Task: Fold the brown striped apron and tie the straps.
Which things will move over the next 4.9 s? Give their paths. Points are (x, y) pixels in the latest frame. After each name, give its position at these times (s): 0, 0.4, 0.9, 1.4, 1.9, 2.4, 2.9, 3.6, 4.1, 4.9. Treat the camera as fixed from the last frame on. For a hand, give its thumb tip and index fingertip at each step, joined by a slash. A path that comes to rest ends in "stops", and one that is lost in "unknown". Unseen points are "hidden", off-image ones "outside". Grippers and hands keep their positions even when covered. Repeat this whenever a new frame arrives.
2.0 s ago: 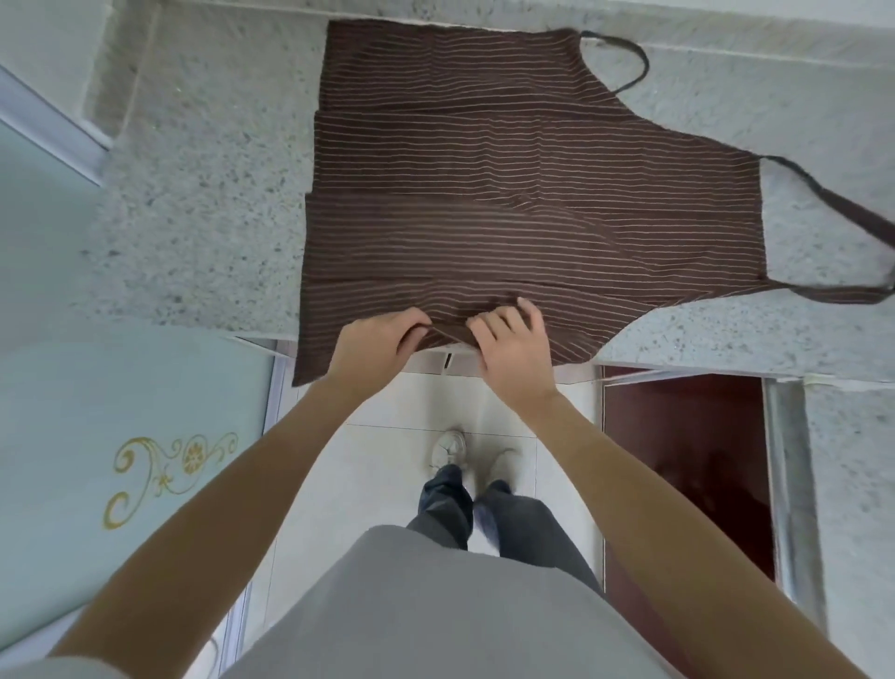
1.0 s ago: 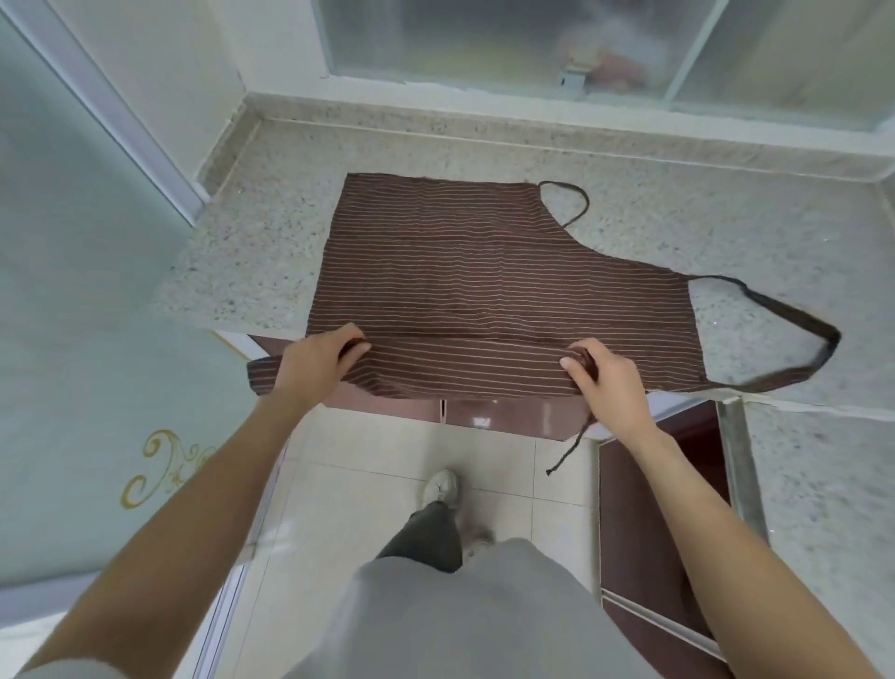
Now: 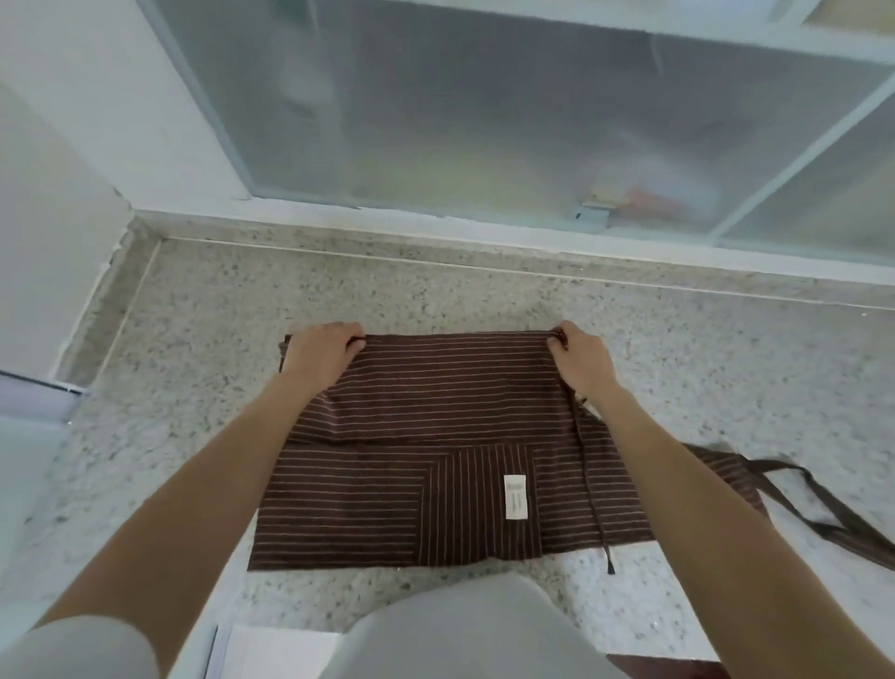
brown striped apron: (468, 448) (459, 444) (458, 439) (479, 450) (487, 438) (527, 447) (535, 453) (534, 460) (497, 453) (476, 450)
left hand: (361, 333)/(360, 334) (359, 337)/(358, 326) (379, 342)/(387, 333) (511, 436)/(517, 387) (575, 457)/(563, 407) (601, 519)/(572, 436) (585, 536)/(600, 470) (586, 543)/(585, 486) (434, 570)/(421, 524) (364, 430)/(359, 422)
right hand: (553, 335)/(557, 334) (550, 336)/(551, 337) (542, 354)/(549, 322) (602, 467)/(607, 468) (693, 403)/(690, 384) (768, 511)/(767, 503) (766, 485)/(781, 474) (720, 507)/(725, 486) (517, 559)/(514, 536) (517, 410)/(523, 404)

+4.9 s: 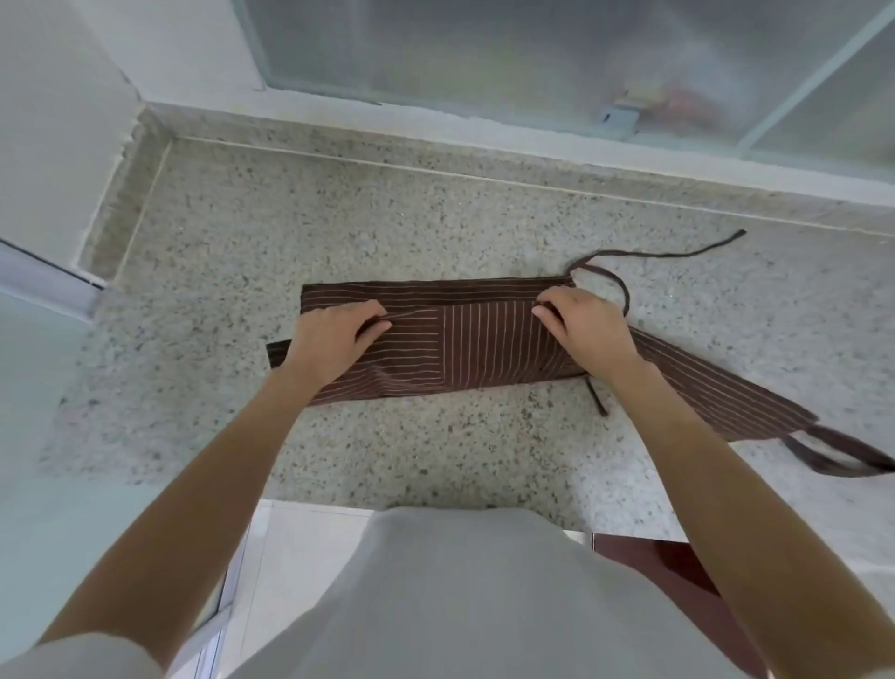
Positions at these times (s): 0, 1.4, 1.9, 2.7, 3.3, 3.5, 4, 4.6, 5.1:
brown striped apron: (496, 343) (531, 337) (509, 347) (515, 344) (486, 325) (489, 328) (493, 349) (567, 335) (611, 352)
left hand: (389, 319)/(382, 315) (524, 358)/(521, 305) (517, 368)/(507, 318) (513, 361)/(505, 314) (349, 350)/(343, 323) (327, 353)/(288, 319) (293, 324)/(273, 321) (628, 352)/(624, 334) (613, 408)/(616, 368)
right hand: (539, 305)/(544, 303) (601, 358)/(602, 351) (661, 373)/(681, 348) (672, 363)/(681, 338) (461, 374)/(447, 343) (471, 381)/(463, 353) (493, 406)/(487, 395) (646, 426)/(656, 399) (707, 385)/(706, 384)

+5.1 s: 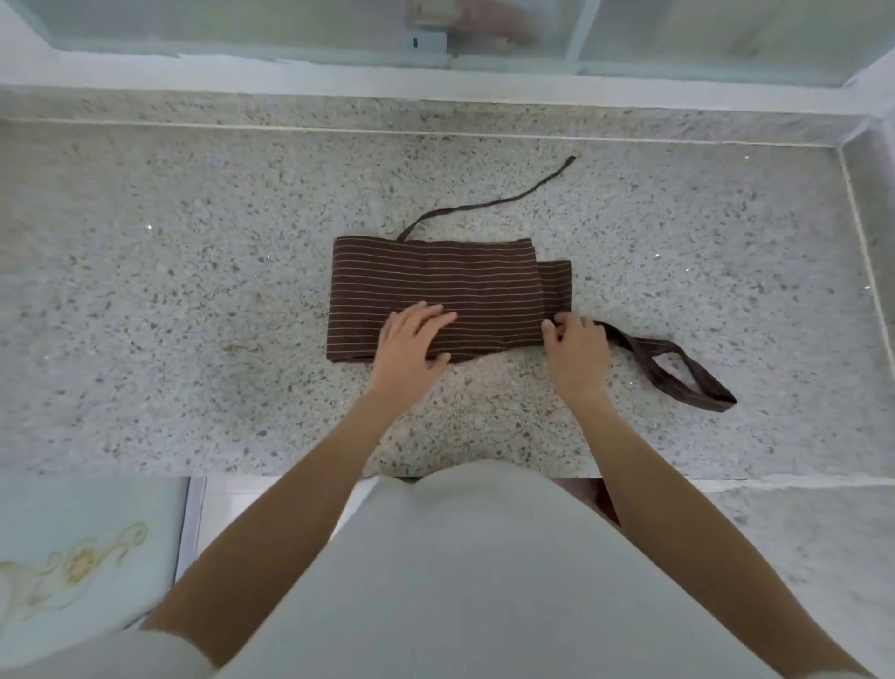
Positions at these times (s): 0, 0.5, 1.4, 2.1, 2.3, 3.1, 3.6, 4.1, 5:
brown striped apron: (447, 294) (439, 300) (465, 317) (529, 302) (537, 289) (575, 281) (567, 282) (569, 276) (560, 315)
left hand: (448, 350)/(448, 310) (369, 358)/(332, 303) (362, 288)/(353, 250) (433, 372)/(448, 358) (453, 332)/(458, 328) (571, 208)/(575, 209) (561, 219)/(562, 209) (525, 328)/(536, 275) (528, 302)/(509, 294)
right hand: (549, 318)/(559, 319) (526, 290)/(544, 300) (488, 357)/(485, 340) (560, 352)/(559, 316) (565, 360)/(565, 315) (617, 322)/(617, 324) (604, 319)/(626, 309) (576, 340)/(592, 314) (611, 317)/(610, 320)

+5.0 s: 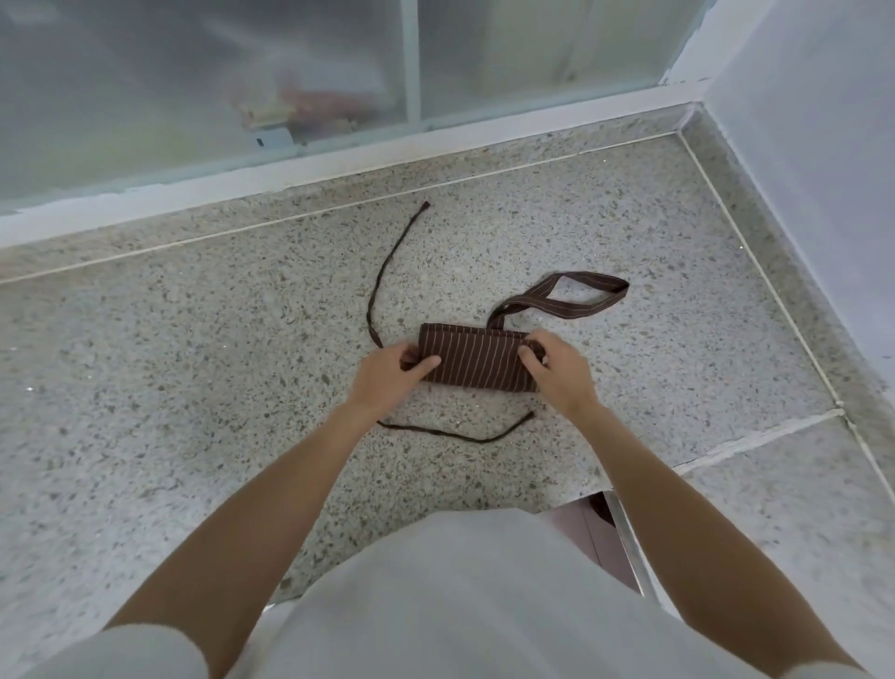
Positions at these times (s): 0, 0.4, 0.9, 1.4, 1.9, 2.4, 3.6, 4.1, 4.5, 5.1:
brown striped apron: (475, 357) (467, 360) (444, 389) (434, 385) (433, 376) (446, 413) (480, 304) (506, 300) (441, 408) (481, 308)
left hand: (439, 355)/(423, 350) (427, 335)/(411, 334) (471, 425)/(453, 338) (447, 406)/(422, 365) (432, 403)/(405, 341) (447, 443)/(432, 383) (417, 358)/(409, 331) (424, 375)/(428, 361) (406, 328)/(411, 317) (435, 384)/(461, 387)
right hand: (523, 346)/(524, 347) (509, 348)/(517, 347) (472, 392)/(479, 387) (454, 397)/(446, 371) (453, 396)/(449, 348) (460, 439)/(458, 382) (484, 322)/(508, 295) (500, 315)/(539, 293) (456, 420)/(437, 376) (488, 332)/(486, 301)

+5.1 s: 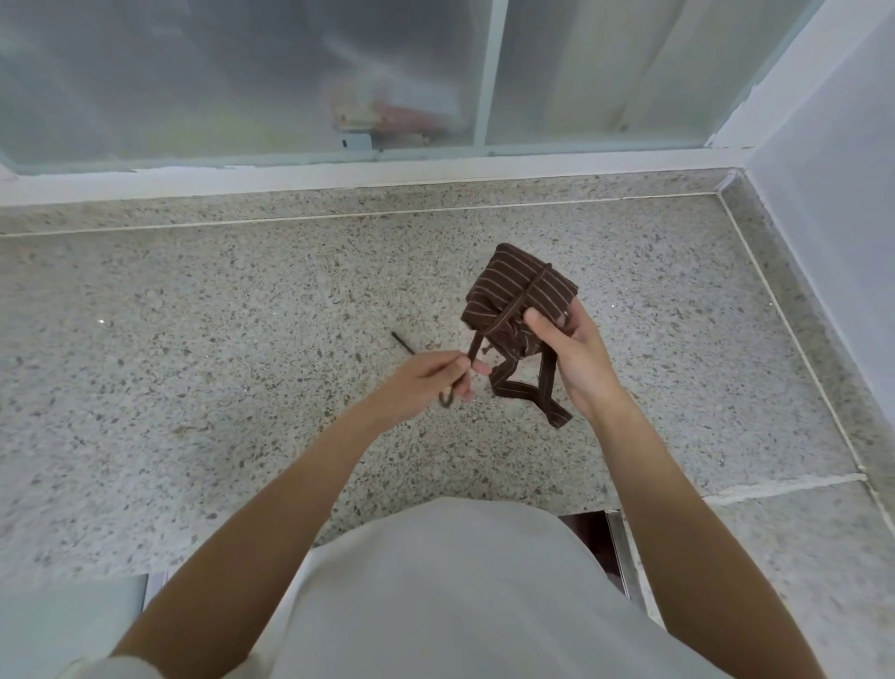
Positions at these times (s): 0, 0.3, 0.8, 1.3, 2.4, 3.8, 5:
brown striped apron: (517, 297) (493, 415) (440, 313) (455, 330) (466, 318) (472, 332) (450, 352)
left hand: (464, 362)/(488, 369) (445, 357)/(439, 358) (422, 306)/(420, 300) (435, 342)/(438, 333) (434, 343)/(424, 347) (414, 325)/(416, 324) (424, 342)/(429, 333)
right hand: (522, 315)/(523, 293) (498, 423)/(485, 391) (436, 305)/(436, 317) (458, 333)/(474, 301) (478, 314)/(480, 298) (436, 328)/(430, 323) (435, 337)/(431, 333)

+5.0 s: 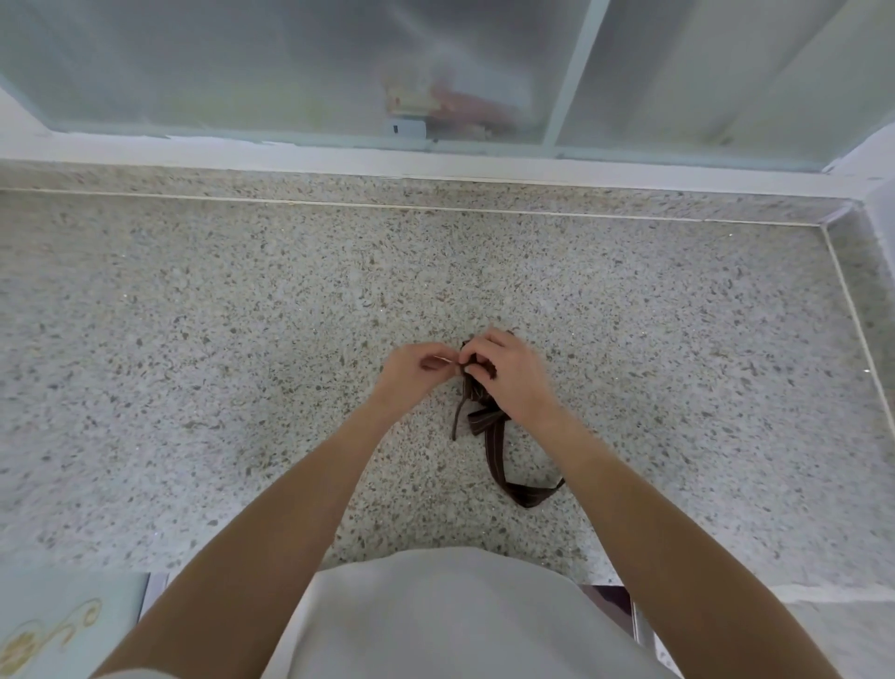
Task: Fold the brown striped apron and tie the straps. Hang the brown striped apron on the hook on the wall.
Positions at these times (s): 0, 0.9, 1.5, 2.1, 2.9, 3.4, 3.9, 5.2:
brown striped apron: (482, 385) (475, 376) (480, 376) (499, 466) outside hidden hidden hidden
left hand: (456, 369)/(462, 360) (420, 384)/(415, 380) (478, 475)/(508, 458) (622, 471)/(632, 461) unknown
right hand: (468, 367)/(465, 363) (490, 375)/(488, 371) (585, 514)/(585, 495) (712, 514)/(706, 532) unknown

